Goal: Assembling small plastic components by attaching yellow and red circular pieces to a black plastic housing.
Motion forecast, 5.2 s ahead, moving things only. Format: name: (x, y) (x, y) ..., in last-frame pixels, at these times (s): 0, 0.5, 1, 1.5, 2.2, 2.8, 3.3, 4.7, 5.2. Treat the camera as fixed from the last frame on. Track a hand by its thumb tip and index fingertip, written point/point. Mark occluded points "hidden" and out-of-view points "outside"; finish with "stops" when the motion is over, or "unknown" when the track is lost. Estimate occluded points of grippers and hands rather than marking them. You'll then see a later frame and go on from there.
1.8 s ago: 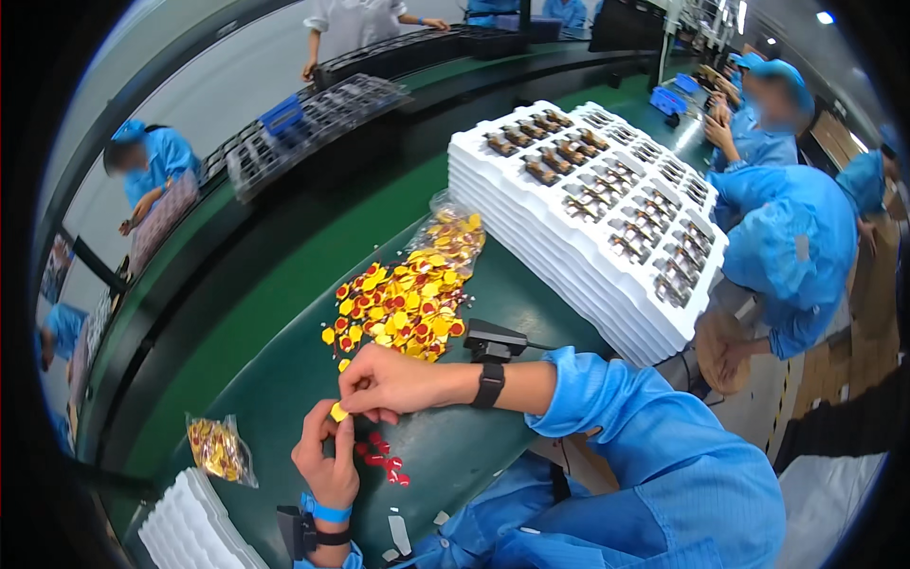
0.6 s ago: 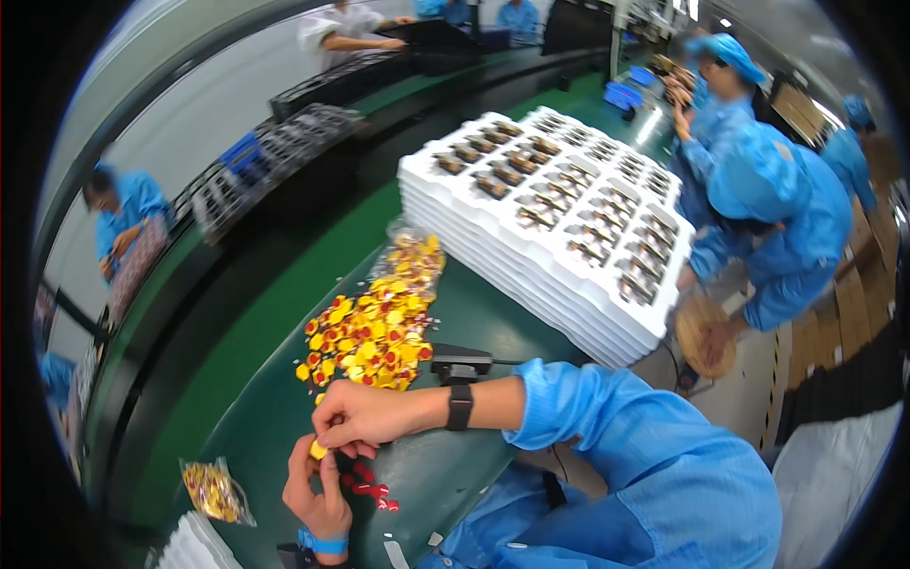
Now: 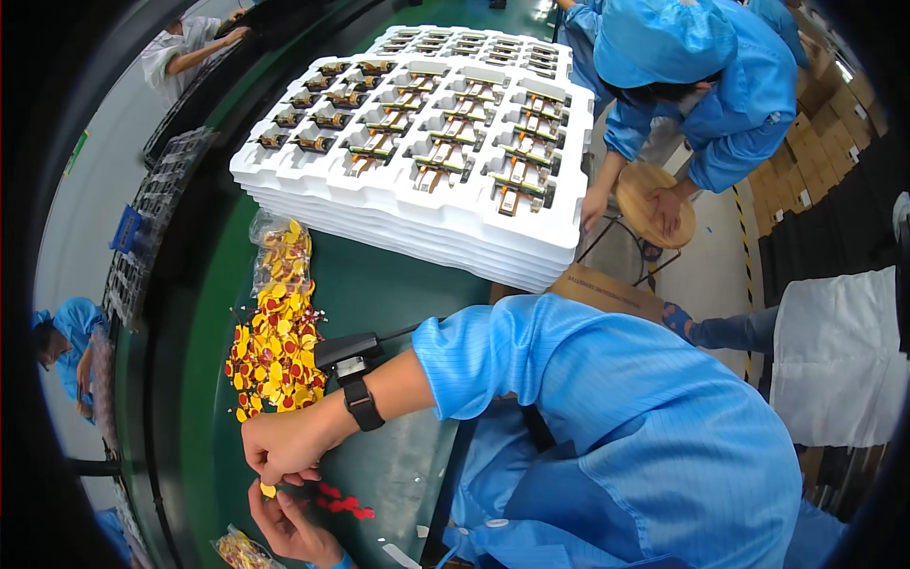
yellow hexagonal piece with wire: (267, 489) (282, 488) (284, 485) (287, 486) (287, 483) (286, 481) (286, 468) (287, 467) (282, 479)
left hand: (273, 497)/(250, 482) (293, 489)/(272, 477) (299, 486)/(269, 478) (300, 486)/(275, 478) (298, 483)/(274, 477) (300, 484)/(271, 478) (300, 474)/(273, 466) (302, 474)/(273, 467) (294, 483)/(267, 476)
right hand: (276, 481)/(291, 484) (280, 484)/(298, 485) (280, 477)/(296, 482) (285, 481)/(298, 484) (283, 476)/(298, 476) (261, 441)/(272, 449) (280, 457)/(292, 462) (285, 458)/(290, 459) (265, 454)/(280, 463)

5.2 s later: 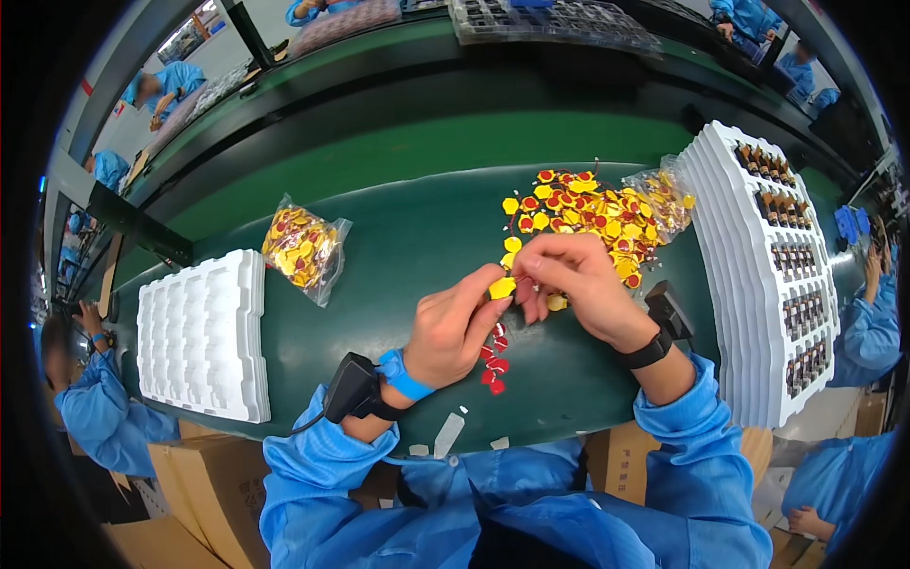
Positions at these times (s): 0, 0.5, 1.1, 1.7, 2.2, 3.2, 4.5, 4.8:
yellow hexagonal piece with wire: (502, 287) (494, 293) (479, 285) (478, 284) (477, 286) (477, 290) (485, 288) (484, 290)
left hand: (502, 301)/(501, 270) (496, 303)/(500, 274) (469, 293)/(472, 267) (471, 292)/(471, 261) (475, 294)/(475, 266) (478, 295)/(477, 271) (482, 296)/(485, 269) (485, 299)/(485, 273)
right hand: (528, 260)/(520, 279) (509, 289)/(510, 302) (497, 287)/(500, 302) (495, 284)/(499, 303) (494, 287)/(499, 306) (493, 289)/(495, 308) (503, 287)/(503, 301) (500, 286)/(498, 301)

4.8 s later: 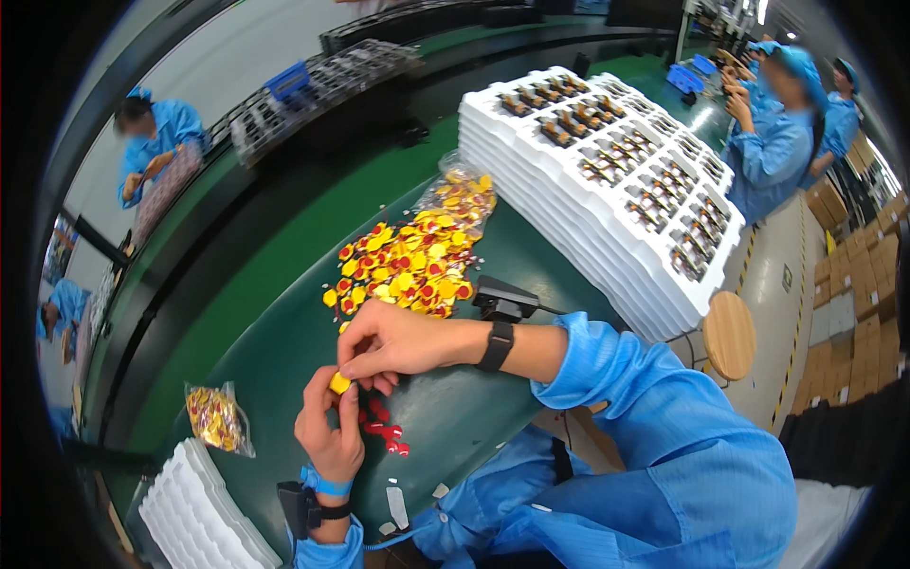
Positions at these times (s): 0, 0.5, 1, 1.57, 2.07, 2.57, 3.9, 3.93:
yellow hexagonal piece with wire: (340, 383) (350, 315) (367, 226) (401, 189) (389, 204) (351, 367) (363, 375) (367, 376)
black plastic housing: (414, 135) (414, 135) (414, 135) (388, 154) (306, 230) (317, 358) (347, 355) (351, 350)
left hand: (348, 388)/(334, 368) (355, 383)/(350, 390) (285, 372)/(280, 398) (392, 168)/(375, 154) (309, 236)/(308, 256) (344, 369)/(331, 360) (348, 377)/(350, 370) (348, 374)/(349, 366)
right hand: (346, 374)/(355, 384) (361, 305)/(364, 314) (382, 227)/(387, 243) (409, 191)/(412, 209) (401, 203)/(404, 219) (362, 358)/(364, 361) (368, 370)/(331, 315) (371, 365)/(336, 312)

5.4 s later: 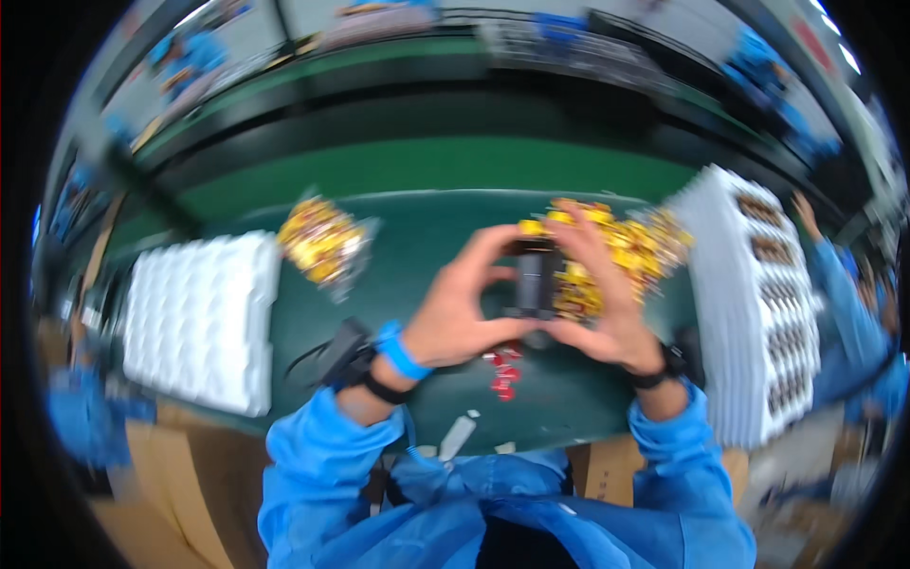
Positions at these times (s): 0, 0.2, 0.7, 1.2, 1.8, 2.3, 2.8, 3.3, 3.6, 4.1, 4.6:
black plastic housing: (535, 279) (514, 276) (530, 315) (481, 259) (483, 251) (486, 264) (490, 278) stops
small circuit board with ribbon cable: hidden hidden hidden (779, 399) (804, 390) (630, 219) (534, 248) (517, 258) stops
left hand: (539, 327)/(530, 232) (518, 314)/(511, 240) (513, 293)/(521, 267) (482, 256)/(481, 256) (480, 252)/(482, 253) (488, 265)/(487, 252) (496, 277)/(482, 275) (500, 274)/(481, 274) stops
right hand: (551, 323)/(556, 233) (532, 316)/(534, 238) (544, 356)/(532, 325) (775, 399)/(778, 399) (782, 390)/(789, 401) (575, 233)/(572, 242) (540, 271)/(552, 280) (521, 284)/(537, 290) (526, 282)/(537, 291) (523, 279)/(535, 293) (519, 279)/(530, 292)

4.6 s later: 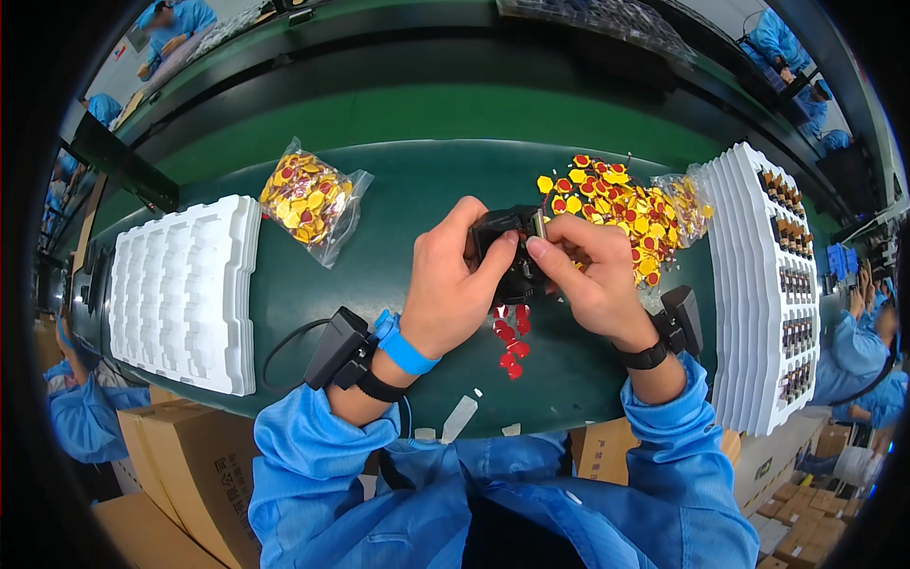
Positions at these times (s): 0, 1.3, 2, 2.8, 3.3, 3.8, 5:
yellow hexagonal piece with wire: hidden hidden (554, 120) (507, 117) stops
black plastic housing: (505, 252) (511, 255) (552, 103) (508, 101) stops
small circuit board with ribbon cable: (537, 226) (538, 238) (547, 173) (554, 110) stops
left hand: (510, 234)/(487, 242) (528, 249)/(505, 242) (511, 243)/(504, 244) (509, 250)/(498, 253) (533, 187)/(524, 168) (534, 221)/(524, 230) (525, 253)/(531, 264)
right hand: (533, 245)/(544, 259) (537, 244)/(548, 255) (562, 92)/(580, 109) (594, 205)/(596, 203) (566, 211)/(573, 211) (552, 232)/(552, 223) (554, 240)/(548, 266)

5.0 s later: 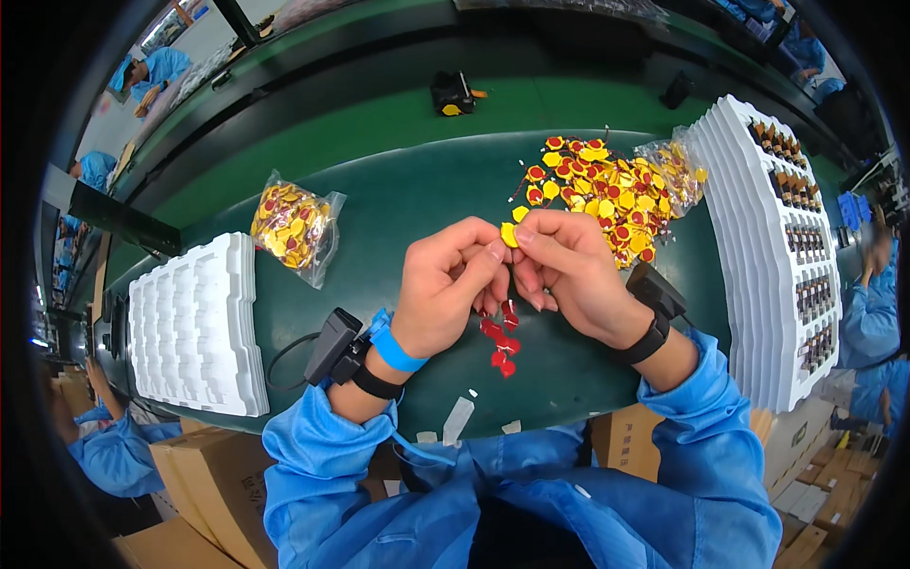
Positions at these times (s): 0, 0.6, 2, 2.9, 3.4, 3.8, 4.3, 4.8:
yellow hexagonal piece with wire: (510, 233) (559, 184) (577, 171) (651, 122) (610, 123) (533, 211) (501, 285) (510, 293)
black plastic housing: (677, 91) (677, 91) (677, 91) (637, 71) (556, 70) (512, 242) (480, 269) (495, 274)
left hand: (497, 247)/(506, 258) (490, 307)/(481, 300) (479, 299)/(451, 298) (637, 66)/(599, 62) (475, 66)/(476, 59) (487, 271)/(476, 240) (506, 305)/(499, 276) (497, 298)/(495, 291)
right hand: (524, 229)/(522, 257) (579, 184)/(573, 210) (589, 175)/(584, 207) (661, 128)/(650, 146) (621, 122)/(612, 151) (548, 217)/(545, 228) (517, 287)/(530, 284) (508, 299)/(491, 232)

